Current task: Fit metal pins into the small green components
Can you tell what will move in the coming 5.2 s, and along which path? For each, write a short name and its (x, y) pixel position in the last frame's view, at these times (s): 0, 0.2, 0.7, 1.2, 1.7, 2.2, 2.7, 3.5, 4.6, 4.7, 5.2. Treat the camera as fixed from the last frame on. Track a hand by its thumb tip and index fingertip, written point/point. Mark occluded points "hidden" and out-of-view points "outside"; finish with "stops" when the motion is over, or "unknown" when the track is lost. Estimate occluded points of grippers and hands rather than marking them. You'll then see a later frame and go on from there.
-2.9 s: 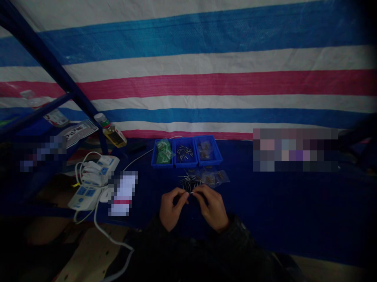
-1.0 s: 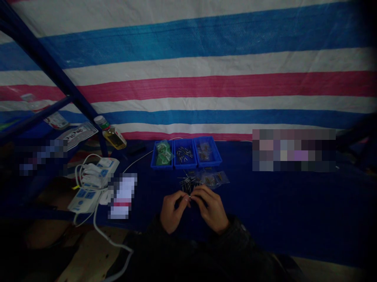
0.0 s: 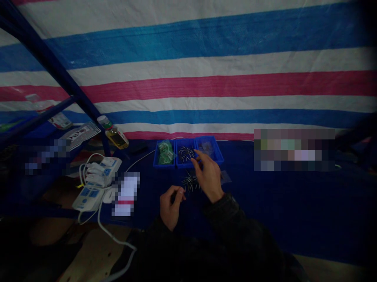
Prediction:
thin metal pin: hidden hidden hidden hidden hidden hidden (195, 189) (195, 196) (194, 202) stops
right hand: (194, 160)/(193, 152) (200, 176)/(199, 177) (200, 188)/(198, 186) (199, 188)/(198, 186) (198, 190)/(198, 187) (197, 189)/(198, 189) (197, 190)/(198, 188) (197, 196)/(198, 196) (198, 207)/(192, 204) (197, 208)/(192, 205) (200, 206)/(191, 204)

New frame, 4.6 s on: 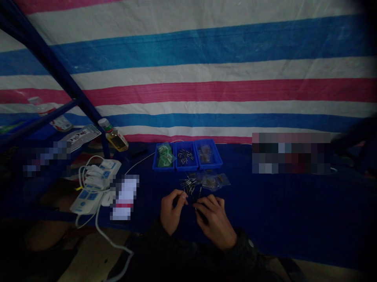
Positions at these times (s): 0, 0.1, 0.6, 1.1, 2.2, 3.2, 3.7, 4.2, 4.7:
thin metal pin: (194, 205) (194, 205) (194, 206) (192, 198) stops
left hand: (185, 194)/(188, 199) (185, 194)/(188, 199) (184, 194)/(187, 199) (190, 199)/(191, 207) (191, 199)/(193, 208) (188, 197)/(190, 207) (188, 197)/(190, 207) (188, 197)/(190, 206) (191, 199)/(191, 209)
right hand: (198, 211)/(191, 207) (196, 211)/(192, 209) (199, 209)/(191, 208) (196, 197)/(190, 199) (196, 199)/(191, 200) (197, 198)/(193, 198) (196, 198)/(192, 200) (197, 197)/(194, 200) (195, 199)/(191, 201)

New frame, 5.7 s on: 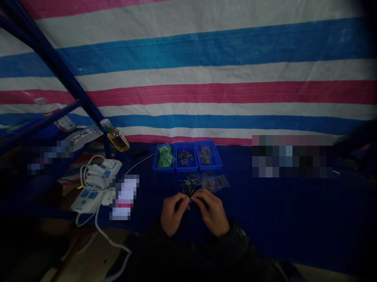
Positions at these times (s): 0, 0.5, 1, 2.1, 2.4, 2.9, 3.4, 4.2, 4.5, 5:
small clear plastic bag of parts: (221, 182) (221, 182) (222, 183) (193, 196) (192, 198) (191, 200) (191, 197) (190, 196) (191, 197) (191, 200)
thin metal pin: (191, 198) (197, 162) hidden hidden hidden hidden hidden hidden hidden hidden
left hand: (189, 199)/(190, 208) (183, 195)/(186, 201) (185, 196)/(188, 203) (186, 198)/(188, 198) (186, 198)/(187, 197) (185, 197)/(184, 193) (187, 199)/(189, 199) (187, 198)/(191, 197) (188, 199)/(187, 198) (185, 197)/(190, 195)
right hand: (196, 198)/(191, 201) (197, 169)/(197, 160) (222, 183)/(221, 181) (194, 201)/(193, 194) (197, 201)/(196, 194) (201, 204)/(190, 197) (196, 200)/(193, 200) (195, 200)/(192, 197) (195, 200)/(194, 200) (198, 201)/(191, 197)

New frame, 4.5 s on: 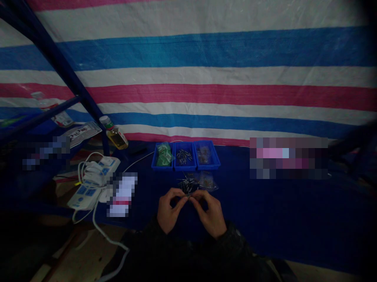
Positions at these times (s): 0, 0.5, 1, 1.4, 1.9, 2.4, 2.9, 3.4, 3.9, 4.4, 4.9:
small clear plastic bag of parts: (189, 195) (189, 198) (189, 193) (189, 196) (189, 195) (189, 196) (190, 195) (190, 193) (189, 193) (199, 192) (204, 182)
left hand: (186, 197)/(185, 197) (183, 195)/(188, 193) (186, 198)/(188, 197) (184, 196)/(188, 192) (186, 198)/(183, 196) (184, 197)/(188, 194) (186, 197)/(185, 197) (185, 197)/(189, 194) (184, 195)/(185, 196) (181, 193)/(183, 191) (181, 192)/(184, 191)
right hand: (193, 199)/(192, 198) (195, 200)/(189, 196) (193, 198)/(192, 197) (195, 200)/(188, 195) (194, 199)/(191, 200) (198, 199)/(190, 195) (195, 198)/(191, 197) (196, 197)/(192, 194) (195, 197)/(191, 198) (203, 192)/(199, 192) (211, 182)/(208, 180)

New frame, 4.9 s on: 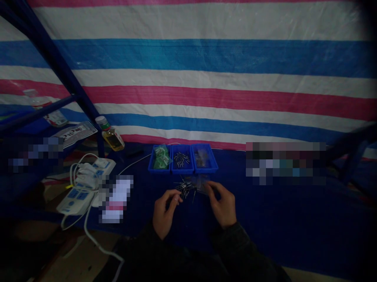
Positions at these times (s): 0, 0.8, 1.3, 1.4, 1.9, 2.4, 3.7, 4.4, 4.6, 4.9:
small clear plastic bag of parts: (201, 186) (201, 184) (200, 184) (200, 184) (198, 193) (184, 208) (187, 202) (187, 200) (186, 201) (184, 201)
left hand: (178, 196)/(181, 195) (178, 196)/(181, 195) (179, 196)/(181, 195) (178, 196)/(181, 195) (178, 198)/(183, 199) (184, 204)/(184, 201) (185, 202)/(186, 203) (186, 201)/(186, 203) (184, 201)/(181, 199) (178, 198)/(181, 197)
right hand: (209, 186)/(205, 184) (204, 187)/(202, 181) (203, 188)/(202, 181) (203, 188)/(203, 179) (203, 196)/(198, 192) (193, 204)/(184, 200) (190, 202)/(189, 210) (192, 200)/(192, 201) (192, 202)/(189, 205) (193, 201)/(185, 200)

